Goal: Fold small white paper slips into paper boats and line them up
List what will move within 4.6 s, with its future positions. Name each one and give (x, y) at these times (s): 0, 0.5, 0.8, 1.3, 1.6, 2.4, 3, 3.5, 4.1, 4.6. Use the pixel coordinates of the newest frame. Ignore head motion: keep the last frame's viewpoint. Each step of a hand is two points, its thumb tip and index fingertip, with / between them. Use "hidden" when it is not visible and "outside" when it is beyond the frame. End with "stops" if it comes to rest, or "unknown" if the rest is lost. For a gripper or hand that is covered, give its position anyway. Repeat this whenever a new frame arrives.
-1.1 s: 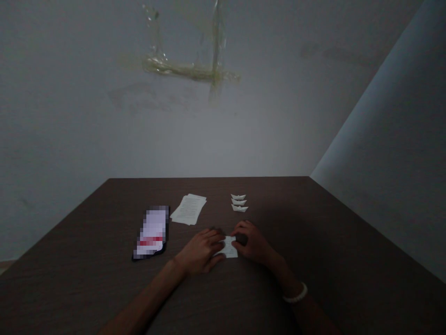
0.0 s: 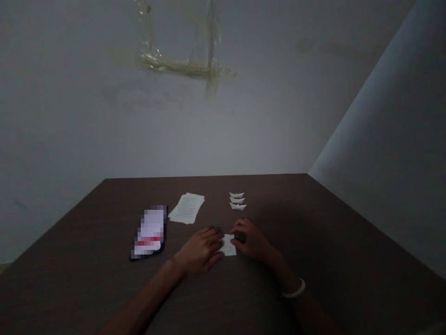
left hand: (223, 255)/(225, 248) (222, 255)/(225, 249) (222, 255)/(224, 249) (222, 254)/(225, 250) (219, 248)/(226, 247) (208, 246)/(225, 244) (216, 247)/(225, 246) (216, 247)/(225, 245) (219, 249)/(224, 248) (218, 252)/(224, 246)

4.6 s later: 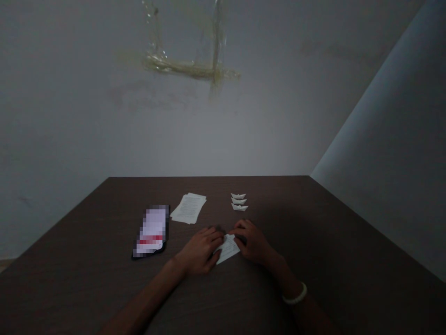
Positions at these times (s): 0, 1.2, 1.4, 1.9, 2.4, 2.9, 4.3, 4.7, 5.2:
left hand: (219, 253)/(226, 247) (218, 252)/(218, 253) (218, 253)/(219, 252) (217, 251)/(218, 253) (217, 251)/(216, 255) (217, 251)/(216, 254) (215, 240)/(217, 238) stops
right hand: (236, 239)/(228, 234) (227, 236)/(228, 234) (225, 235)/(228, 234) (227, 234)/(229, 234) (231, 232)/(232, 233) (238, 229)/(237, 231) (229, 241)/(222, 235) (229, 242)/(219, 233) (232, 240)/(227, 239)

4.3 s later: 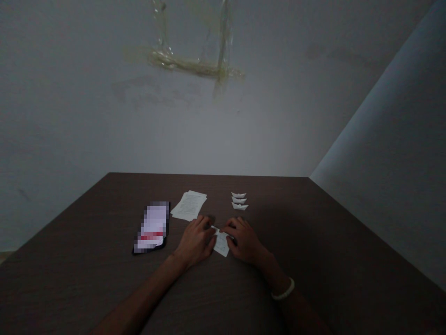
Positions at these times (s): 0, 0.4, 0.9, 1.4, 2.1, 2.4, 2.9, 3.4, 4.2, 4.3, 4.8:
right hand: (228, 239)/(221, 233) (228, 240)/(219, 230) (232, 238)/(227, 237) (235, 241)/(233, 243) (227, 242)/(224, 241) (227, 243)/(221, 235) (224, 237)/(218, 230) (224, 239)/(216, 226) (224, 240)/(218, 230) (225, 240)/(220, 232) (231, 245)/(229, 247)

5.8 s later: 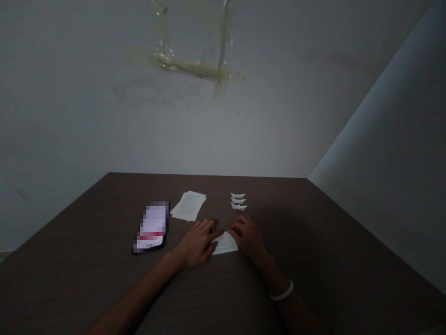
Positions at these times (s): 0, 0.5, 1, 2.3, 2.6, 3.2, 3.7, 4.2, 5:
small white paper slip: (223, 243) (223, 242) (223, 242) (222, 244) (222, 241) (222, 227) (220, 228) stops
left hand: (217, 244)/(224, 234) (214, 237)/(211, 242) (217, 241)/(212, 238) (217, 238)/(218, 233) (216, 236)/(217, 238) (212, 233)/(215, 232) (211, 234)/(217, 230) (212, 235)/(216, 234) (204, 223)/(208, 223)
right hand: (230, 229)/(231, 231) (230, 229)/(231, 230) (233, 227)/(233, 229) (227, 234)/(228, 235) (225, 233)/(223, 234) (239, 223)/(236, 223) (227, 232)/(223, 232) (226, 234)/(220, 234) (232, 231)/(227, 233)

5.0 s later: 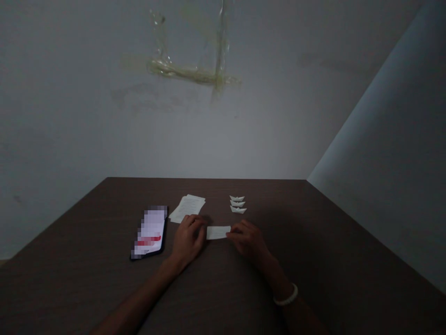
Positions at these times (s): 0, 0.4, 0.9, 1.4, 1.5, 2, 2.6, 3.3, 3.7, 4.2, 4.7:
left hand: (204, 227)/(208, 227) (212, 237)/(214, 231) (213, 239)/(215, 232) (214, 239)/(216, 230) (214, 239)/(217, 231) (214, 239)/(219, 230) (214, 239)/(219, 231) (214, 240)/(219, 232) (217, 245)/(218, 224) (210, 240)/(214, 238) (209, 249)/(219, 242)
right hand: (232, 235)/(226, 237) (229, 242)/(226, 244) (230, 237)/(229, 226) (229, 240)/(229, 232) (229, 240)/(229, 232) (229, 240)/(228, 231) (229, 240)/(225, 229) (228, 237)/(228, 237) (231, 232)/(230, 234) (231, 240)/(227, 240) (236, 244)/(227, 239)

